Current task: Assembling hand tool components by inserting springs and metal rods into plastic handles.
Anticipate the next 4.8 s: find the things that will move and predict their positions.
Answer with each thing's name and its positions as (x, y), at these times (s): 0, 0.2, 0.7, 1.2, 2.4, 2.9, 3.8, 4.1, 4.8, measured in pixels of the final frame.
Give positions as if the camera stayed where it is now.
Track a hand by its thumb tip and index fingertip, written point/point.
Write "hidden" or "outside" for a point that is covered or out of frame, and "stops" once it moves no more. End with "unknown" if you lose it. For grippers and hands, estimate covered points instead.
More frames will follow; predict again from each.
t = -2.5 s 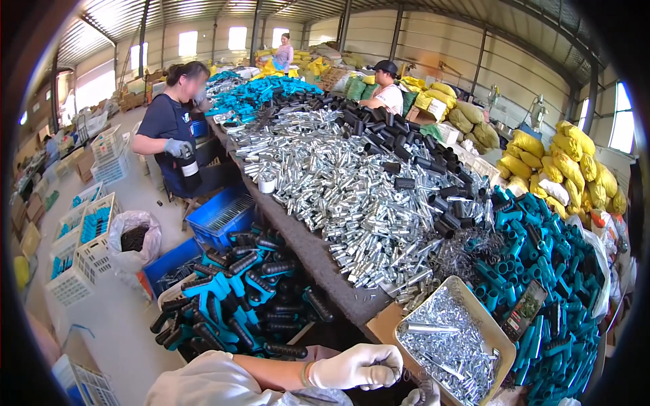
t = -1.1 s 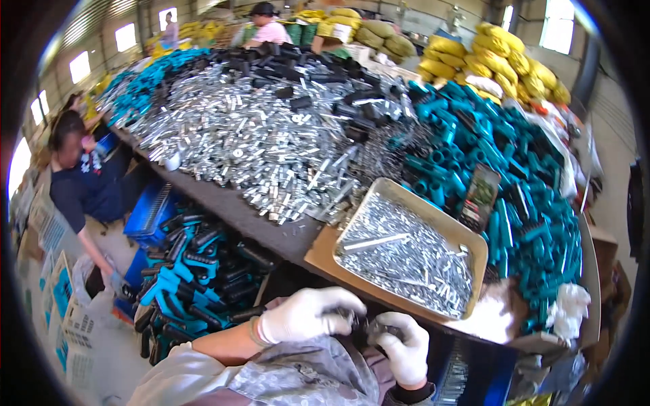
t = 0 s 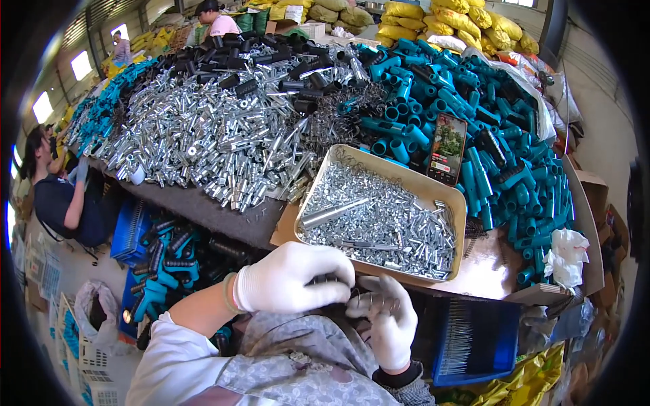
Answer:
wide coil spring: (355, 292) (347, 297) (351, 286) (336, 296) (368, 282) (358, 289) (347, 341) (350, 332) (357, 334)
slotted steel tube: (333, 212) (333, 212) (333, 212) (344, 207) (319, 181) (317, 260) (332, 337) (331, 329) (336, 334)
left hand: (344, 294)/(344, 285) (332, 297)/(331, 288) (324, 229)/(327, 229) (330, 220)/(334, 203) (301, 191)/(308, 174) (301, 267)/(308, 249) (328, 350)/(337, 334) (330, 340)/(336, 326) (335, 341)/(345, 326)
right hand: (369, 313)/(375, 279) (363, 320)/(365, 280) (369, 303)/(373, 294) (353, 316)/(356, 298) (386, 295)/(378, 283) (379, 304)/(368, 292) (348, 342)/(342, 333) (457, 335)/(457, 333) (447, 354)/(447, 355)

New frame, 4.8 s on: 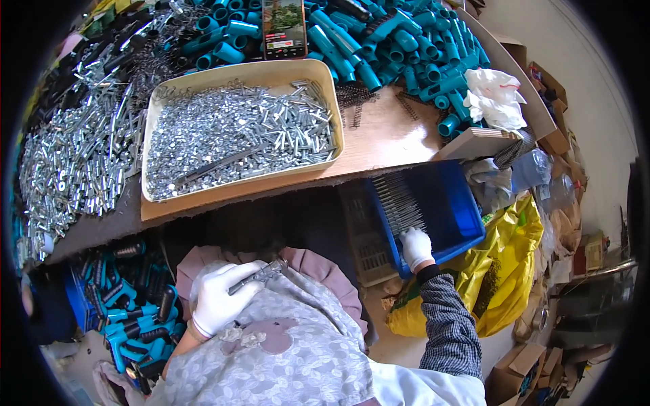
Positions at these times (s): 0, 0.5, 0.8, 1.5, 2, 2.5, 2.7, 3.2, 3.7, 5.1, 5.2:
wide coil spring: (275, 267) (262, 257) (226, 222) (208, 236) (222, 264) (234, 275) (238, 279) (234, 257) hidden (263, 240) (255, 234)
slotted steel tube: (253, 278) (243, 272) (212, 253) (191, 265) (199, 284) (209, 291) (215, 292) (209, 277) (216, 272) (241, 258) (233, 253)
thin metal rod: hidden hidden (234, 266) (225, 270) (254, 251) (250, 264) (249, 272) (236, 254) hidden hidden hidden
left hand: (257, 286)/(257, 265) (245, 287)/(238, 264) (222, 278)/(202, 245) (199, 282)/(182, 256) (205, 295)/(196, 275) (214, 302)/(204, 281) (221, 305)/(213, 283) (215, 288)/(207, 267) (219, 284)/(212, 264) (240, 271)/(240, 248) (234, 267)/(231, 242)
right hand: (404, 239)/(405, 240) (403, 217)/(406, 212) (252, 262)/(250, 248) (228, 272)/(228, 272) (265, 252)/(266, 245) (248, 274)/(246, 264) (243, 284)/(241, 267) (261, 266)/(243, 250) (258, 277)/(245, 254) (391, 122)/(400, 107) (389, 140)/(394, 117)

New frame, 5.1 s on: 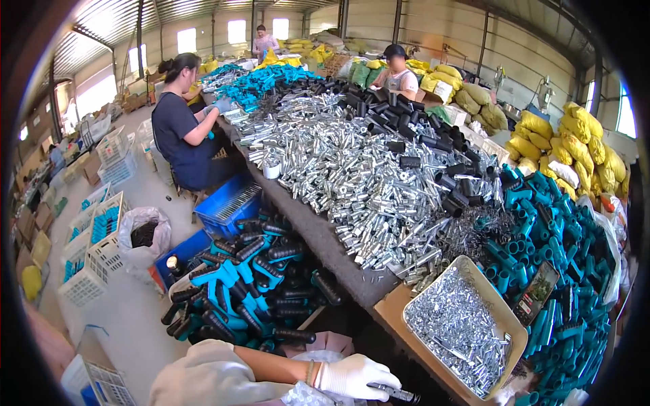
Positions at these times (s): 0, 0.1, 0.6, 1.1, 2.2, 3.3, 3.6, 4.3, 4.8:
slotted steel tube: (391, 391) (393, 385) (376, 396) (361, 397) (383, 402) hidden hidden (383, 391) hidden
teal plastic sleeve: hidden (522, 394) (394, 404) (377, 405) (382, 403) (372, 398) (375, 397) (384, 392) (384, 375)
small metal pin: hidden hidden hidden hidden (504, 366) (382, 400) hidden hidden hidden
left hand: (383, 395)/(396, 386) (385, 391)/(399, 379) (368, 405)/(388, 393) outside/(386, 396) outside/(385, 396) outside/(381, 394) (362, 402)/(380, 391) (365, 396)/(388, 380) (368, 383)/(405, 353)
right hand: (514, 396)/(525, 390) (505, 405)/(519, 395) outside outside/(393, 399) (501, 369)/(504, 369) outside/(389, 403) (382, 400)/(395, 397) (444, 322)/(450, 323) (398, 368)/(403, 367)

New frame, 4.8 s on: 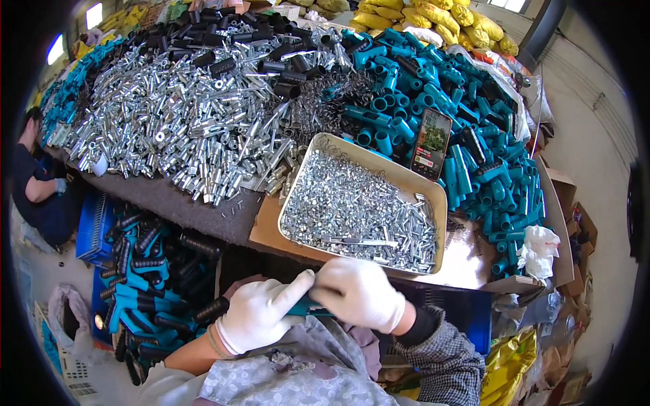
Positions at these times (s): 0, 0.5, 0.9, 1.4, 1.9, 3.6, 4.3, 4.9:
slotted steel tube: hidden hidden hidden (331, 299) (324, 302) (322, 286) (280, 329) (276, 322)
teal plastic sleeve: (308, 307) (311, 309) (313, 311) (330, 297) (322, 302) (325, 283) (306, 285) (309, 279)
left hand: (301, 320)/(310, 273) (307, 320)/(322, 276) (321, 327)/(321, 291) (315, 319)/(320, 289) (311, 322)/(312, 293) (311, 309)/(314, 281) (291, 297)/(309, 283) (289, 292)/(308, 277)
right hand: (316, 293)/(321, 287) (321, 322)/(325, 302) (337, 316)/(328, 299) (413, 200)/(407, 195) (412, 144)/(415, 137) (323, 298)/(335, 287) (433, 166)/(434, 151) (339, 86)/(345, 85)

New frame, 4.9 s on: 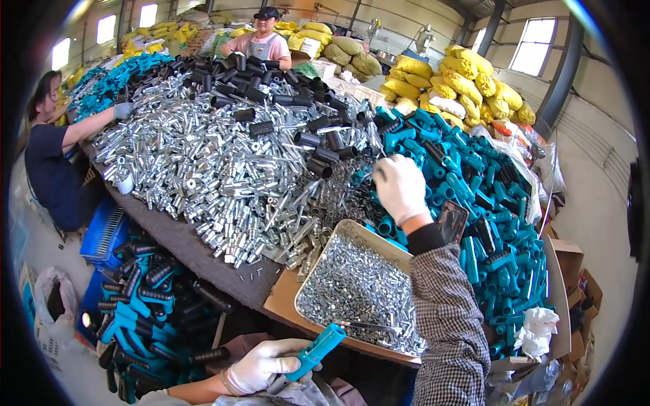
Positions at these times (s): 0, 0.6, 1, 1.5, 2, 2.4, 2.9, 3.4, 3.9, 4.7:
slotted steel tube: (278, 384) (263, 382) (288, 405) hidden hidden hidden hidden hidden hidden hidden
teal plastic sleeve: (316, 352) (295, 345) (318, 387) (340, 398) (349, 390) (327, 392) (337, 375) (333, 364) (339, 386) (303, 392)
black rubber grip: hidden (321, 173) (347, 367) (345, 397) (353, 390) (341, 392) (341, 375) (331, 364) (342, 386) (310, 393)
narrow dark spring: hidden hidden hidden hidden hidden hidden (371, 374) (358, 356) (376, 381) hidden
teal pistol-shaped handle: hidden hidden (488, 241) (488, 241) (488, 241) (488, 241) (488, 241) (480, 226) (458, 350) (361, 405)
left hand: (297, 362)/(314, 349) (281, 359)/(297, 347) (317, 386)/(330, 375) outside/(352, 384) outside/(357, 376) outside/(342, 374) (343, 396)/(346, 357) (338, 388)/(333, 348) outside/(345, 370) outside/(315, 383)
right hand: (372, 172)/(377, 171) (317, 193)/(329, 166) (348, 377)/(361, 344) (413, 367)/(413, 357) (471, 331)/(473, 323) (372, 377)/(372, 372) (364, 374)/(357, 358) (485, 233)/(486, 220) (489, 340)/(469, 322) outside/(344, 389)

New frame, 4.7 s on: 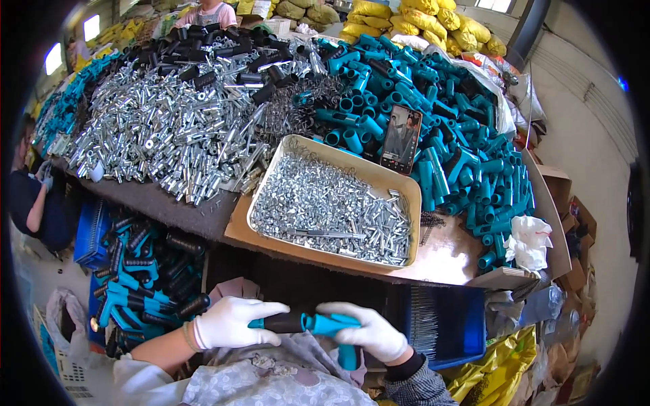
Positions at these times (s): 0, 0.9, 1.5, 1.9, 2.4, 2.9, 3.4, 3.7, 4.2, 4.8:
slotted steel tube: hidden hidden hidden hidden hidden (259, 296) (275, 302) (283, 294) (271, 304) (270, 310)
teal plastic sleeve: (277, 323) (261, 342) (261, 347) (248, 300) (276, 329) (282, 316) (285, 322) (298, 312) (289, 320) (288, 324)
black rubber grip: (284, 323) (269, 344) (265, 347) (248, 300) (281, 329) (303, 338) hidden hidden hidden hidden
teal pistol-shaped handle: (338, 330) (334, 345) (316, 348) (287, 295) (324, 324) (322, 355) (334, 339) (342, 328) (368, 334) (371, 333)
short steel nozzle: hidden hidden hidden hidden hidden hidden (196, 173) (209, 204) (257, 298) (253, 302)
left hand: (279, 346)/(288, 311) (256, 345)/(261, 325) (253, 338)/(254, 324) (259, 318)/(255, 306) (259, 331)/(259, 323) (211, 195)/(206, 184) (204, 185)/(199, 168) (205, 205)/(216, 206) (251, 297)/(253, 295) (256, 300)/(256, 295)
right hand: (336, 338)/(320, 315) (366, 298)/(345, 276) (343, 305)/(325, 289) (333, 315)/(312, 301) (330, 296)/(327, 303) (288, 326)/(282, 318) (278, 331)/(270, 304) (282, 315)/(283, 288) (276, 321)/(281, 296) (277, 326)/(280, 302)

